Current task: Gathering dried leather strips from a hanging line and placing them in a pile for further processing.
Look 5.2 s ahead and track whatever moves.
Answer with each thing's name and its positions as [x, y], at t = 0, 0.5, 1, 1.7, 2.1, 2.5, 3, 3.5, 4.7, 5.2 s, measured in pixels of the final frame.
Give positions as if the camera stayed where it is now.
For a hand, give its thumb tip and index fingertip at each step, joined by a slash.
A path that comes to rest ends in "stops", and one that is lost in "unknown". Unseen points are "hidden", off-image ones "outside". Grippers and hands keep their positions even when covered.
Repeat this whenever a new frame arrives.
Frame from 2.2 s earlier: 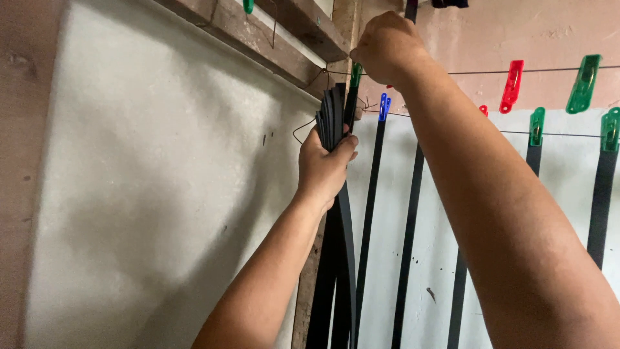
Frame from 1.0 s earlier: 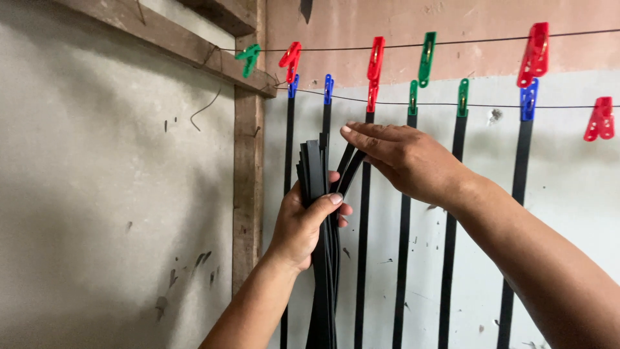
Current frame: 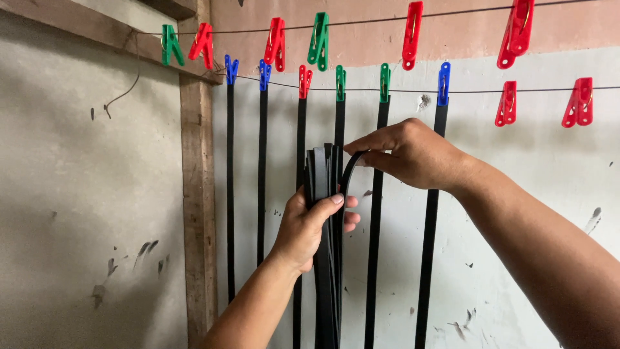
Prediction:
bundle of black leather strips: [327, 247] [335, 248] [351, 251] [430, 234] [406, 232] [380, 227] [339, 214] [331, 201] [263, 187] [250, 189]
black leather strip: [262, 199] [262, 199] [262, 199] [262, 199] [262, 199] [262, 199] [262, 199] [262, 199] hidden [235, 98]
black leather strip: [300, 179] [300, 179] [300, 179] [300, 179] [300, 179] [300, 179] [300, 179] [300, 179] [259, 92] hidden
black leather strip: [339, 131] [339, 131] [339, 131] [339, 131] [339, 131] [339, 131] [339, 131] [336, 110] hidden hidden
black leather strip: [374, 228] [374, 228] [374, 228] [374, 228] [374, 228] [383, 124] hidden hidden hidden hidden
black leather strip: [429, 231] [429, 231] [429, 231] [442, 140] hidden hidden hidden hidden hidden hidden
left hand: [342, 195]/[341, 190] [353, 193]/[349, 188] [379, 189]/[371, 193] [445, 152]/[435, 154] [415, 152]/[407, 155] [394, 147]/[388, 147] [352, 141]/[349, 143] [342, 132]/[338, 131] [272, 122]/[270, 127] [261, 126]/[260, 128]
right hand: [365, 160]/[346, 150] [369, 167]/[355, 158] [389, 146]/[377, 141] [440, 84]/[439, 73] [426, 70]/[436, 48] [390, 75]/[395, 90] [359, 70]/[368, 61] [332, 71]/[334, 69] [259, 59]/[273, 43] [266, 71]/[267, 67]

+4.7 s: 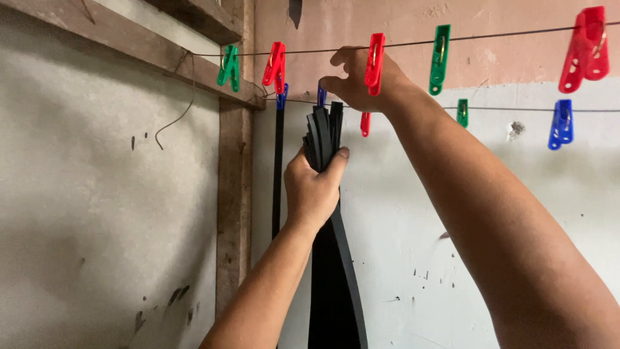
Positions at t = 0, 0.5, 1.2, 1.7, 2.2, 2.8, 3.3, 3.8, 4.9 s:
bundle of black leather strips: [331, 233] [309, 234] [279, 232] [272, 244] [312, 287] [405, 331] outside outside outside
black leather strip: [277, 194] [277, 194] [276, 121] [283, 146] hidden hidden hidden hidden hidden
left hand: [344, 154]/[338, 159] [323, 158]/[321, 160] [293, 164]/[291, 163] [283, 187]/[286, 181] [319, 227]/[325, 214] [406, 247]/[410, 231] [475, 274]/[477, 254] [533, 306]/[528, 281] outside
right hand: [322, 82]/[336, 64] [322, 95]/[322, 91] [278, 83]/[288, 78] [283, 87]/[276, 65] [347, 295]/[336, 265] [434, 348]/outside outside outside unknown

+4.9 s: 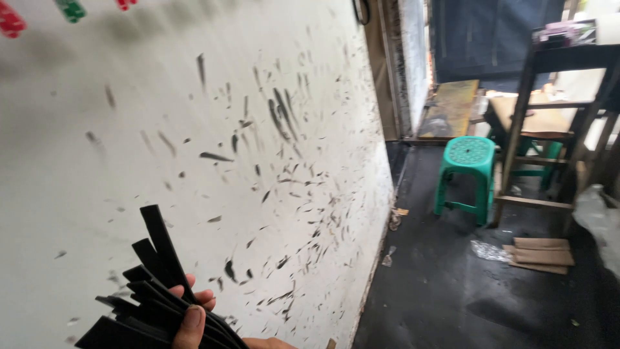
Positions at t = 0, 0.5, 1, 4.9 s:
bundle of black leather strips: [174, 315] [288, 192] [381, 151] [426, 43]
left hand: [195, 308]/[184, 287] [323, 189]/[313, 176] [398, 127]/[390, 116] [419, 45]/[418, 52]

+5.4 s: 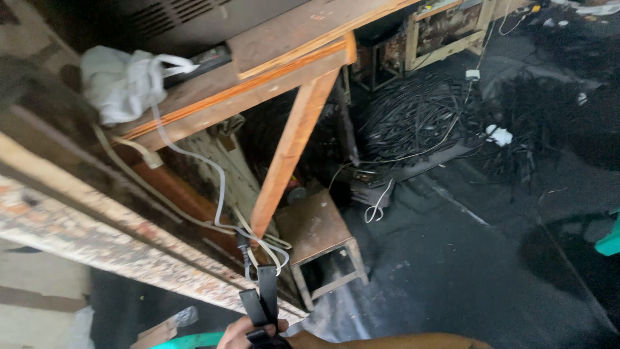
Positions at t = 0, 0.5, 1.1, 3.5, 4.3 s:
bundle of black leather strips: [263, 320] [403, 179] [522, 88] outside [357, 11]
left hand: [266, 333]/[278, 326] [484, 156]/[415, 116] [529, 101]/[541, 111] outside [338, 29]/[321, 14]

